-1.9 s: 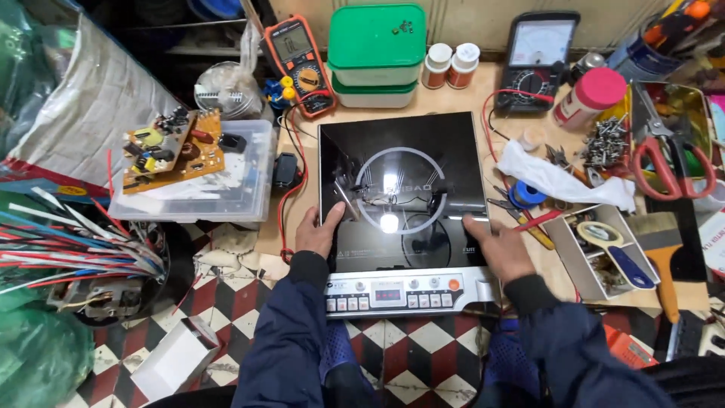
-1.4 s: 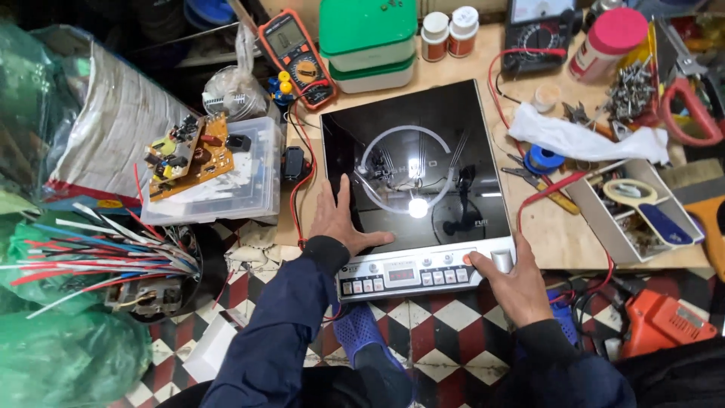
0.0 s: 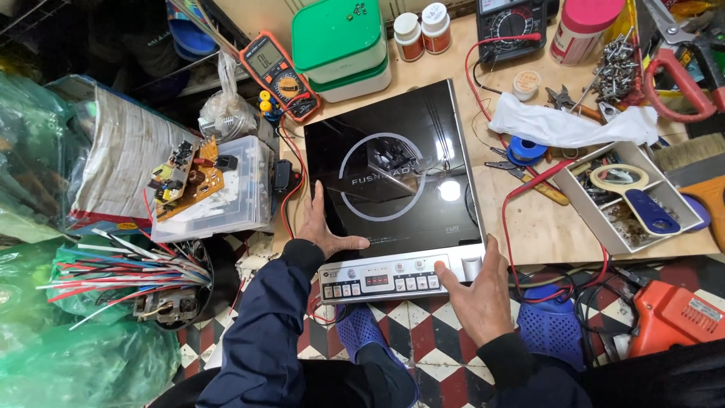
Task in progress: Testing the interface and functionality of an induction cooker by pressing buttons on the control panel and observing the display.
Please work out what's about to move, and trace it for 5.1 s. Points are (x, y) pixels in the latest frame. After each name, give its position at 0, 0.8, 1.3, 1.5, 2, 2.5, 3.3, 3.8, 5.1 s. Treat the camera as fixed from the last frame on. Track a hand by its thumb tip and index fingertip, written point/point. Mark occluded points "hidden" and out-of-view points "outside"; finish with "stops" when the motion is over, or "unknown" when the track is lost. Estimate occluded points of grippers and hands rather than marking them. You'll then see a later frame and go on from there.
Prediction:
left hand: (366, 244)/(315, 181) (366, 245)/(316, 182) (365, 245)/(316, 182) (365, 245)/(315, 181) (365, 243)/(315, 180) (365, 243)/(314, 180) (364, 311)/(322, 302) (412, 288)/(402, 277) (419, 286)/(405, 277)
right hand: (439, 264)/(491, 235) (438, 263)/(490, 232) (452, 265)/(491, 234) (455, 288)/(462, 250) (441, 301)/(435, 259) (442, 298)/(434, 260) (445, 302)/(431, 262) (432, 283)/(454, 248) (431, 258)/(475, 235)

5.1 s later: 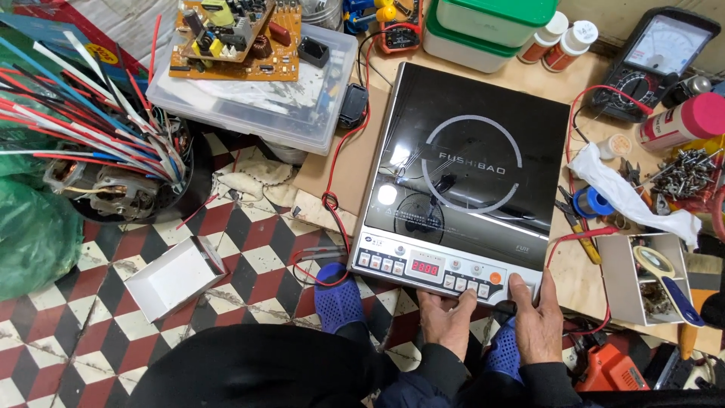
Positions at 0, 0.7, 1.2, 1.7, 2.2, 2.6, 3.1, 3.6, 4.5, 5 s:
left hand: (469, 293)/(440, 275) (465, 297)/(440, 276) (399, 270)/(385, 258) (386, 264)/(374, 253) (395, 262)/(380, 248) (398, 267)/(385, 250) (397, 268)/(383, 254) (399, 269)/(385, 255) (397, 269)/(386, 251) (419, 281)/(388, 253)
right hand: (518, 277)/(546, 267) (509, 279)/(539, 282) (512, 285)/(522, 283) (519, 279)/(530, 279) (524, 279)/(540, 281) (526, 278)/(542, 278) (528, 279)/(547, 279) (519, 298)/(525, 293) (452, 294)/(440, 295) (451, 294)/(441, 295)

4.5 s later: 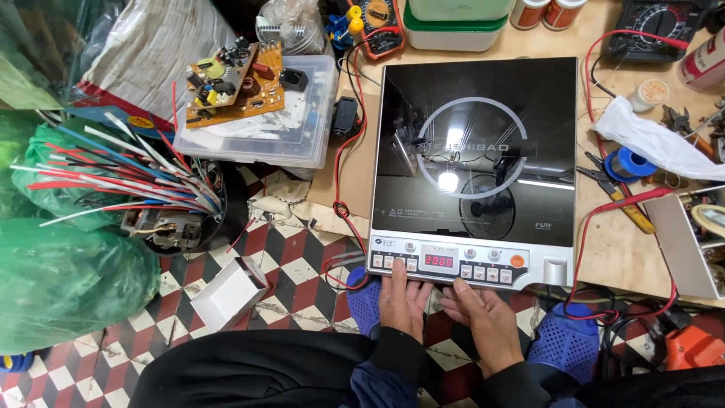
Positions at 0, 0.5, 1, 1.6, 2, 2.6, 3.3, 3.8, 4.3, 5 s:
left hand: (397, 264)/(393, 248) (422, 273)/(396, 250) (426, 274)/(394, 249) (429, 271)/(401, 249) (428, 271)/(405, 250) (430, 271)/(409, 250) (429, 279)/(413, 254) stops
right hand: (457, 283)/(451, 286) (456, 283)/(452, 286) (456, 285)/(452, 287) (456, 283)/(450, 287) (455, 283)/(452, 287) (452, 284)/(448, 292) (453, 284)/(444, 295) (442, 311)/(451, 300) (427, 341)/(432, 299) (427, 346)/(430, 308)

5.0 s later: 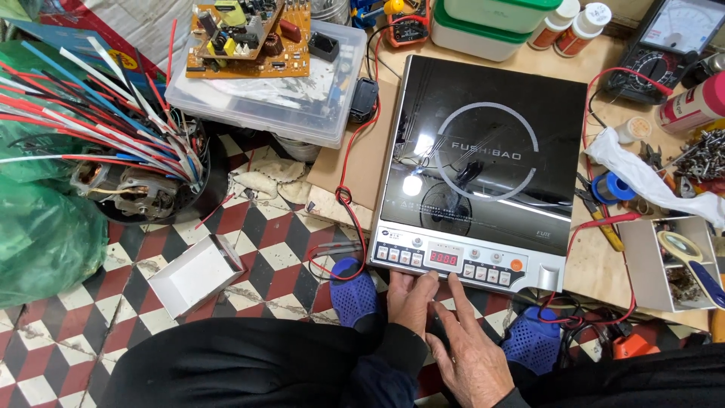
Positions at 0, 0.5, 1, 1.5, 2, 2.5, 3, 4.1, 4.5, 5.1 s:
right hand: (427, 341)/(432, 303) (426, 339)/(432, 306) (427, 340)/(429, 307) (427, 340)/(430, 307) (427, 339)/(429, 304) (429, 338)/(429, 307) (543, 308)/(536, 304) (534, 294)/(528, 299) stops

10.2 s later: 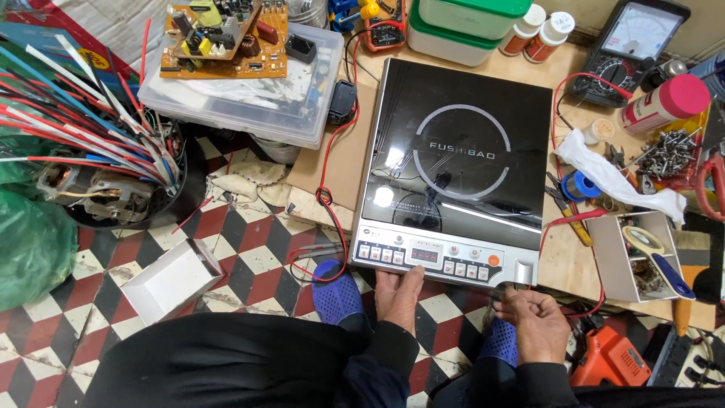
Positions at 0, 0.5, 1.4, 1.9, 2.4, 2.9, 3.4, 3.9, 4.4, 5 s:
left hand: (420, 270)/(394, 244) (421, 271)/(395, 245) (422, 271)/(396, 245) (422, 271)/(397, 246) (435, 273)/(419, 251) stops
right hand: (509, 291)/(514, 295) (494, 299)/(492, 292) (485, 308)/(486, 296) (478, 322)/(476, 310) (468, 327)/(464, 314) (468, 321)/(468, 312) (487, 313)/(485, 301) (455, 330)/(454, 323) (463, 327)/(463, 317) (463, 338)/(465, 333)

